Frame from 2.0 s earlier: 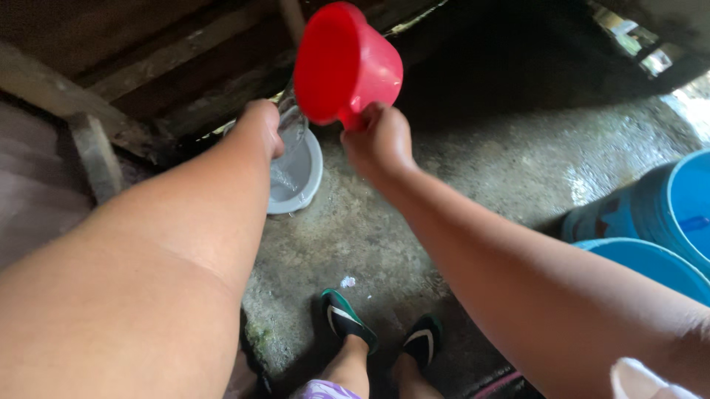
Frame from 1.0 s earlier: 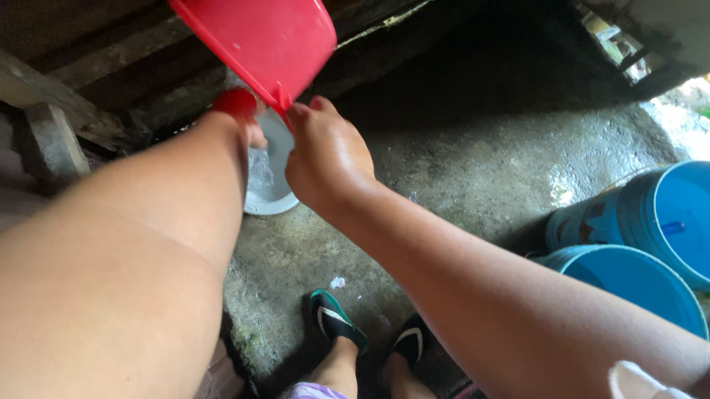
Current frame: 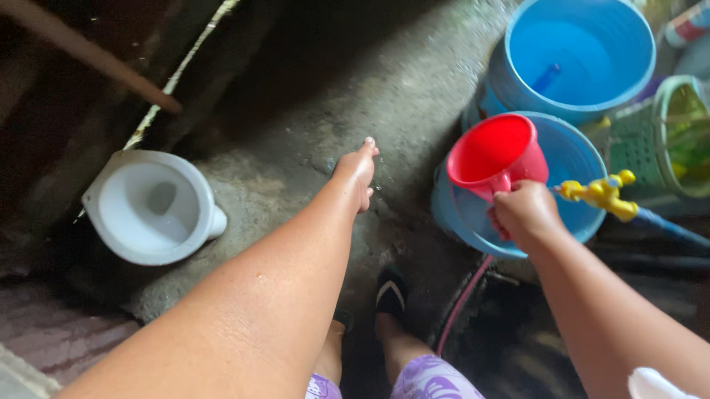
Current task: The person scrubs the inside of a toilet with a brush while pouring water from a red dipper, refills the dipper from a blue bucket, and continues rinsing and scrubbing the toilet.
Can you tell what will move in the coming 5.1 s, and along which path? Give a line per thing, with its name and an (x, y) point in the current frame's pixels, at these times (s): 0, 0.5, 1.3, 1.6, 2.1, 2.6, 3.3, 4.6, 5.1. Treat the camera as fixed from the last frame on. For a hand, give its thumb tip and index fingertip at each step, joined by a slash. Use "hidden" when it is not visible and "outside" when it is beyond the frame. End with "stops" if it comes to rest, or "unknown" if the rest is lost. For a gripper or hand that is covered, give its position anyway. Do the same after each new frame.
red plastic dipper: (498, 156) (509, 209) (503, 168) (484, 143) (134, 59) (196, 61) (205, 59) (563, 26) (529, 71)
left hand: (367, 141)/(376, 153) (423, 151)/(414, 166) (397, 148)/(400, 161) (368, 122)/(361, 135) (152, 118)/(170, 130) (115, 139)/(137, 157) (161, 123)/(180, 156) (576, 42)/(549, 60) (465, 118)/(455, 129)
right hand: (503, 203)/(500, 214) (496, 215)/(495, 219) (516, 198)/(511, 202) (499, 203)/(493, 193) (221, 175)/(190, 136) (220, 129)/(221, 106) (231, 162)/(226, 131) (494, 147)/(489, 154) (497, 143)/(488, 141)

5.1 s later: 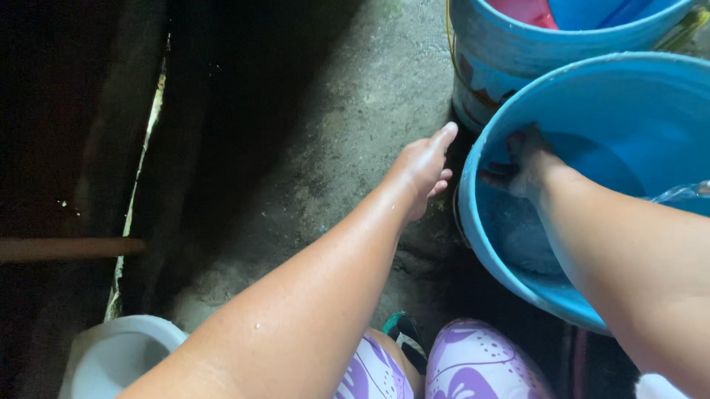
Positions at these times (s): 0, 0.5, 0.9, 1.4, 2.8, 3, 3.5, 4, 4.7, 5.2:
salmon-pink plastic dipper: (530, 238) (539, 218) (558, 208) outside hidden hidden hidden hidden outside hidden
left hand: (453, 124)/(449, 142) (413, 170)/(419, 188) (412, 198)/(423, 218) (373, 205)/(397, 226) (216, 271)/(253, 263) (145, 309)/(177, 301) outside outside outside outside
right hand: (522, 128)/(506, 133) (521, 238)/(520, 241) (552, 252)/(561, 251) (608, 339)/(618, 334) outside outside unknown

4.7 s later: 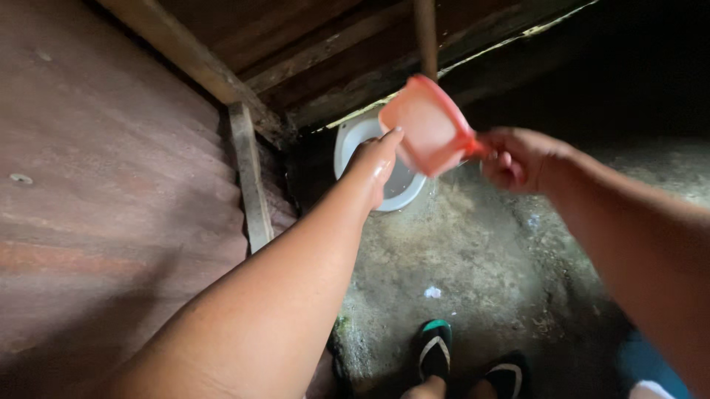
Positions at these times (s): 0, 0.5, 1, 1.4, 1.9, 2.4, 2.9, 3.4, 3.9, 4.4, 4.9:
salmon-pink plastic dipper: (425, 126) (362, 128) (420, 89) (500, 81) outside outside outside outside outside outside (450, 144)
left hand: (398, 129)/(395, 138) (330, 142)/(344, 158) (334, 140)/(344, 155) (420, 120)/(431, 141) (708, 227)/(677, 245) outside/(693, 301) (645, 270)/(630, 287) outside/(691, 289) (678, 250)/(665, 279) (623, 216)/(616, 241) (397, 170)/(405, 187)
right hand: (477, 140)/(460, 159) (387, 179)/(392, 182) (475, 106)/(464, 109) (553, 129)/(547, 137) outside outside outside outside outside outside (485, 219)/(491, 218)

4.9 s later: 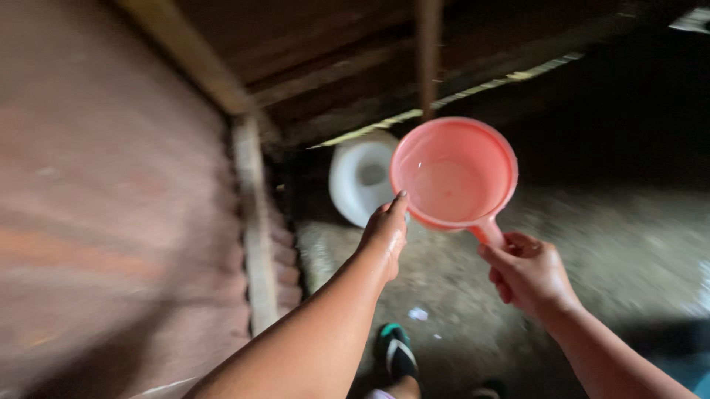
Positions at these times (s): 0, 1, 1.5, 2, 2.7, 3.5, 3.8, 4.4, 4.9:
salmon-pink plastic dipper: (454, 174) (269, 157) (360, 191) (447, 149) (469, 187) (654, 48) (682, 193) outside outside
left hand: (403, 192)/(406, 209) (262, 193)/(277, 199) (340, 200)/(350, 208) (415, 169)/(412, 184) (477, 149)/(469, 163) (643, 108)/(608, 131) (613, 168)/(587, 188) outside/(699, 323) outside/(702, 346)
right hand: (482, 243)/(487, 243) (302, 194)/(308, 197) (393, 227)/(397, 232) (489, 156)/(488, 167) (504, 201)/(503, 208) outside/(705, 113) (688, 251)/(682, 247) outside outside

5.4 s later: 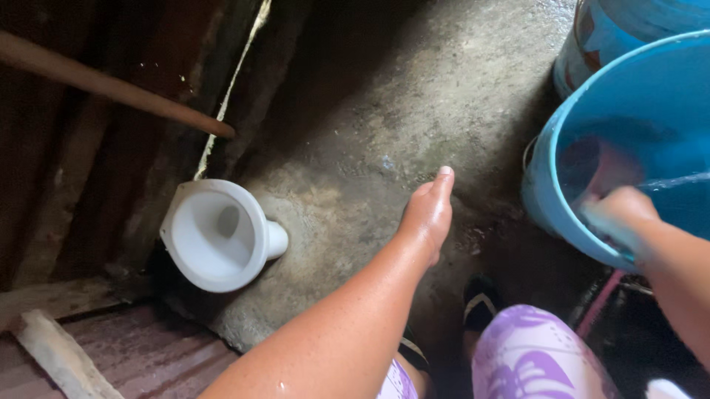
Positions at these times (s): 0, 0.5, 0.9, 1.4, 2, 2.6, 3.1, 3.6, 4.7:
salmon-pink plastic dipper: (599, 177) (651, 160) outside (627, 167) (394, 68) outside (83, 124) outside outside
left hand: (444, 172)/(448, 186) (438, 173)/(450, 185) (411, 155)/(435, 174) (383, 176)/(408, 194) (220, 88)/(286, 118) (102, 3)/(213, 46) (141, 172)/(178, 178) (9, 342)/(38, 321) outside/(66, 187)
right hand: (581, 191)/(599, 207) (646, 219)/(641, 233) (673, 269)/(671, 277) (614, 274)/(606, 278) (461, 22)/(457, 35) outside (150, 232)/(214, 208) outside/(110, 326) (114, 22)/outside

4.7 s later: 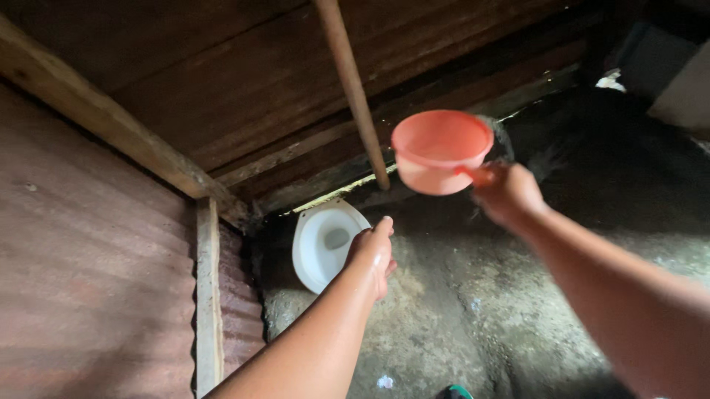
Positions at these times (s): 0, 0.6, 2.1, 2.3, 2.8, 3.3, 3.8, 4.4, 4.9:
salmon-pink plastic dipper: (442, 151) (398, 253) outside outside hidden hidden hidden hidden hidden
left hand: (388, 220)/(392, 233) (372, 253)/(373, 264) (653, 295)/(642, 313) outside/(701, 282) outside outside outside outside outside
right hand: (472, 189)/(472, 173) (453, 280)/(447, 281) outside outside outside outside outside outside unknown

